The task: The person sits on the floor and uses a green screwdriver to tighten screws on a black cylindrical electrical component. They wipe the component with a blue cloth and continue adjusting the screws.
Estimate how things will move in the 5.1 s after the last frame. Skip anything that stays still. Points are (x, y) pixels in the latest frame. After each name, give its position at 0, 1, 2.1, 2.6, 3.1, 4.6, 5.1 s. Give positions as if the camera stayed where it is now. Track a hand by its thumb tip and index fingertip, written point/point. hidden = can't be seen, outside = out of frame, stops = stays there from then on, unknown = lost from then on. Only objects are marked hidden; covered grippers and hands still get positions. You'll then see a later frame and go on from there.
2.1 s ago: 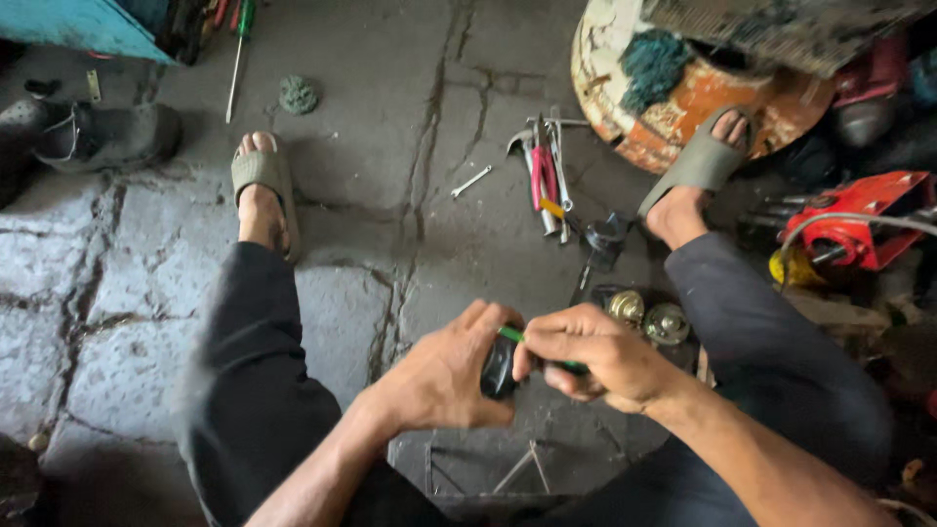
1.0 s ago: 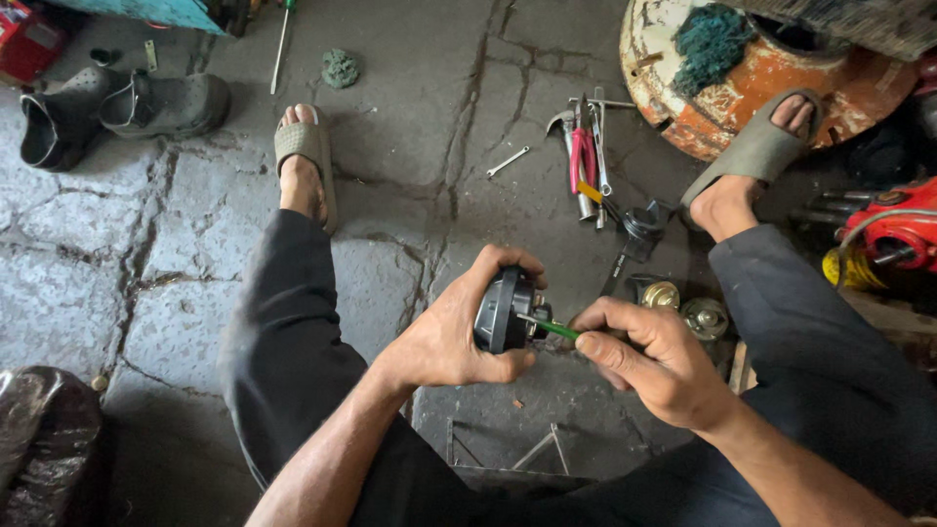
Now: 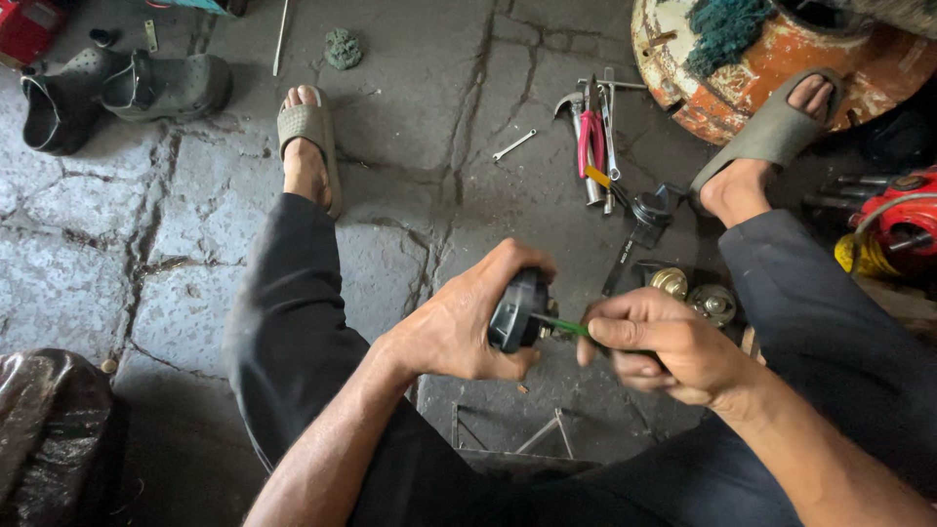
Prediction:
small green screwdriver: (583, 331) (590, 336) (588, 340) (575, 318) (580, 316) (587, 330) (584, 311)
left hand: (530, 359)/(550, 271) (532, 359)/(544, 275) (527, 360)/(540, 274) (527, 355)/(538, 277) (529, 351)/(539, 270) (528, 350)/(535, 271) (529, 340)/(532, 262)
right hand: (599, 328)/(588, 367) (586, 325)/(588, 372) (575, 331)/(583, 356) (570, 331)/(585, 328) (573, 327)/(583, 320) (581, 330)/(563, 332) (575, 330)/(567, 303)

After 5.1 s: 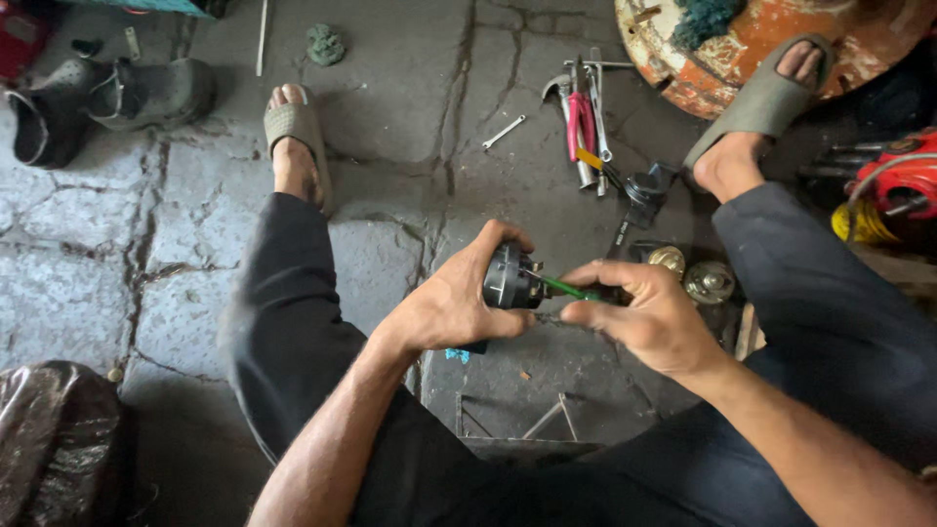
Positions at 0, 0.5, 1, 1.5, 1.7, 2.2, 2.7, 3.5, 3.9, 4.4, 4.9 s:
small green screwdriver: (577, 293) (568, 304) (558, 311) (554, 306) (560, 323) (553, 328) (557, 324) (553, 311) (552, 334) (547, 339) (560, 323)
black round horn with terminals: (511, 278) (509, 295) (503, 298) (499, 292) (502, 306) (503, 314) (506, 314) (497, 298) (500, 320) (503, 322) (509, 312)
left hand: (523, 325)/(522, 247) (517, 344)/(526, 268) (508, 345)/(521, 267) (502, 336)/(513, 263) (506, 350)/(519, 271) (509, 358)/(528, 280) (509, 358)/(528, 282) (499, 342)/(511, 271) (497, 359)/(517, 288) (499, 366)/(520, 294) (509, 352)/(522, 285)
right hand: (569, 312)/(560, 286) (566, 314)/(578, 304) (556, 320)/(567, 305) (552, 311)/(562, 303) (549, 311)/(550, 323) (551, 322)/(562, 352) (551, 323)/(565, 345) (546, 324)/(557, 317) (542, 328)/(542, 337) (544, 335)/(547, 359) (548, 327)/(564, 337)

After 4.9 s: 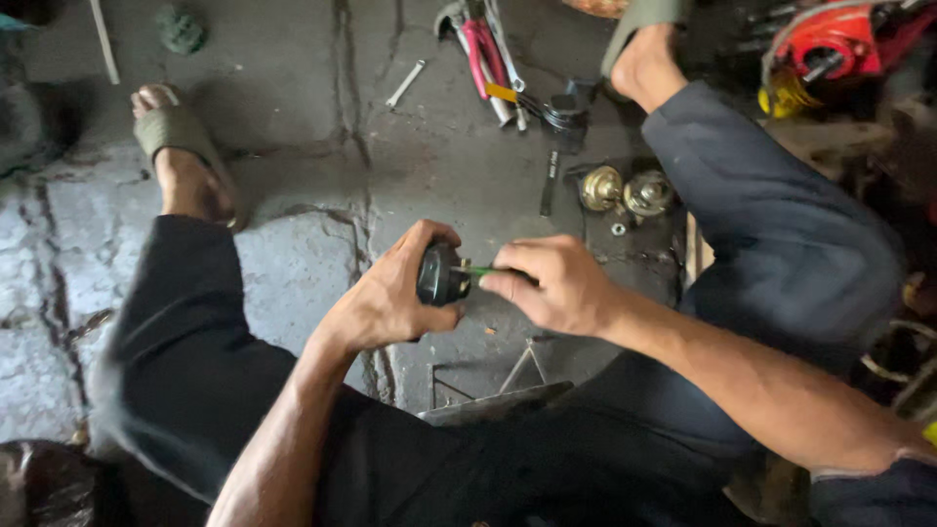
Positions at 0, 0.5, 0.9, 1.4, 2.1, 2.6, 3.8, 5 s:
small green screwdriver: (501, 272) (481, 269) (495, 298) (492, 302) (610, 104) (609, 104) (518, 283) (522, 282)
black round horn with terminals: (441, 275) (440, 274) (449, 300) (454, 304) (452, 208) (465, 162) (440, 171) (440, 171)
black round horn with flared mouth: (567, 116) (567, 116) (567, 116) (567, 116) (571, 109) (568, 107) (445, 268) (451, 275)
left hand: (455, 316)/(453, 243) (456, 318)/(455, 242) (458, 339)/(465, 261) (466, 344)/(470, 272) (463, 178)/(456, 152) (476, 140)/(432, 117) (478, 253)/(446, 220) (486, 263)/(458, 227)
right hand: (487, 280)/(510, 285) (486, 280)/(497, 276) (486, 298)/(505, 330) (488, 303)/(514, 321) (573, 76)/(602, 118) (560, 86)/(583, 118) (526, 292)/(525, 304) (525, 294)/(530, 290)

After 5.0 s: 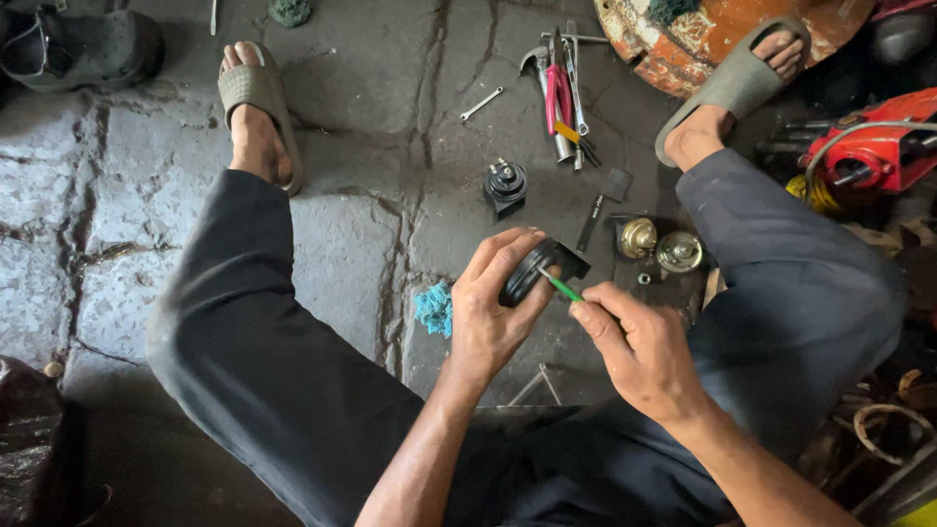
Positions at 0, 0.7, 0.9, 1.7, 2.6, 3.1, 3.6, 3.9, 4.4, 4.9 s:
small green screwdriver: (577, 299) (578, 304) (580, 304) (572, 304) (615, 294) (631, 283) (616, 299) (605, 285) (612, 286) (595, 178)
black round horn with flared mouth: (539, 271) (543, 278) (542, 278) (543, 291) (585, 313) (579, 305) (530, 274) (531, 278) (533, 285) (424, 244)
left hand: (553, 273)/(538, 234) (556, 277)/(542, 239) (552, 283)/(543, 241) (549, 298)/(543, 258) (554, 354)/(576, 311) (566, 354)/(570, 292) (530, 292)/(520, 243) (538, 295)/(523, 247) (547, 302)/(531, 251) (460, 285)/(425, 247)
right hand: (580, 309)/(581, 307) (579, 313)/(583, 306) (592, 301)/(578, 320) (575, 312)/(583, 326) (623, 287)/(610, 314) (622, 292)/(613, 310) (607, 310)/(626, 275) (596, 293)/(619, 274) (605, 296)/(630, 283) (577, 190)/(573, 177)

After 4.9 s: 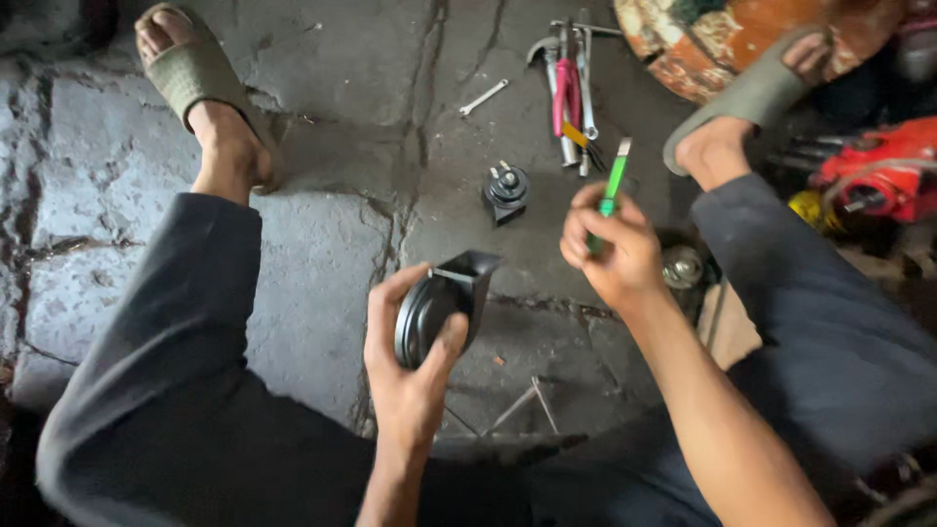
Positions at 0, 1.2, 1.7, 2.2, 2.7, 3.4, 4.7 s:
small green screwdriver: (609, 199) (489, 100) (635, 99) (767, 272) (704, 265) (809, 385) (724, 332)
black round horn with flared mouth: (436, 313) (480, 332) (526, 328) (588, 365) (616, 422) (614, 404) (551, 342)
small silver wrench: (485, 97) (483, 116) (580, 106) (710, 304) (673, 321) (753, 387) (578, 248)
left hand: (462, 321)/(424, 273) (493, 334)/(478, 296) (529, 382)/(524, 289) (567, 390)/(597, 328) (600, 438)/(638, 382) (598, 444)/(628, 364) (574, 365)/(552, 308)
right hand: (589, 212)/(584, 196) (472, 100)/(488, 95) (611, 92)/(597, 73) (728, 259)/(695, 271) (686, 246)/(662, 277) (758, 334)/(733, 337) (739, 358)/(716, 309)

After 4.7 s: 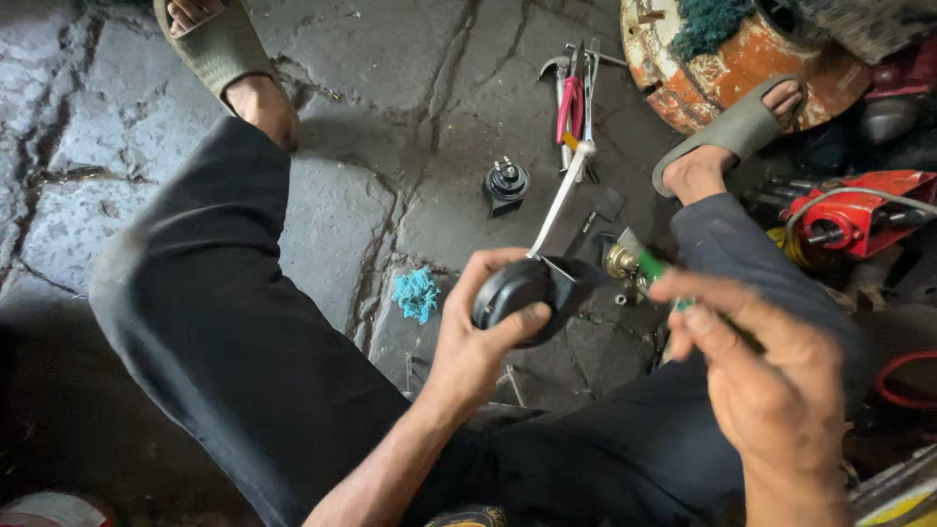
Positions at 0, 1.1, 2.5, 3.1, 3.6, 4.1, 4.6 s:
small green screwdriver: (676, 293) (615, 291) (601, 285) (585, 282) (590, 276) stops
small silver wrench: (561, 201) (543, 202) (537, 214) (548, 230) stops
right hand: (686, 315)/(672, 273) (611, 296)/(627, 279) (600, 286)/(612, 266) (586, 299)/(611, 260) (609, 266)/(623, 240) (628, 284)/(631, 249) (602, 275)/(623, 250)

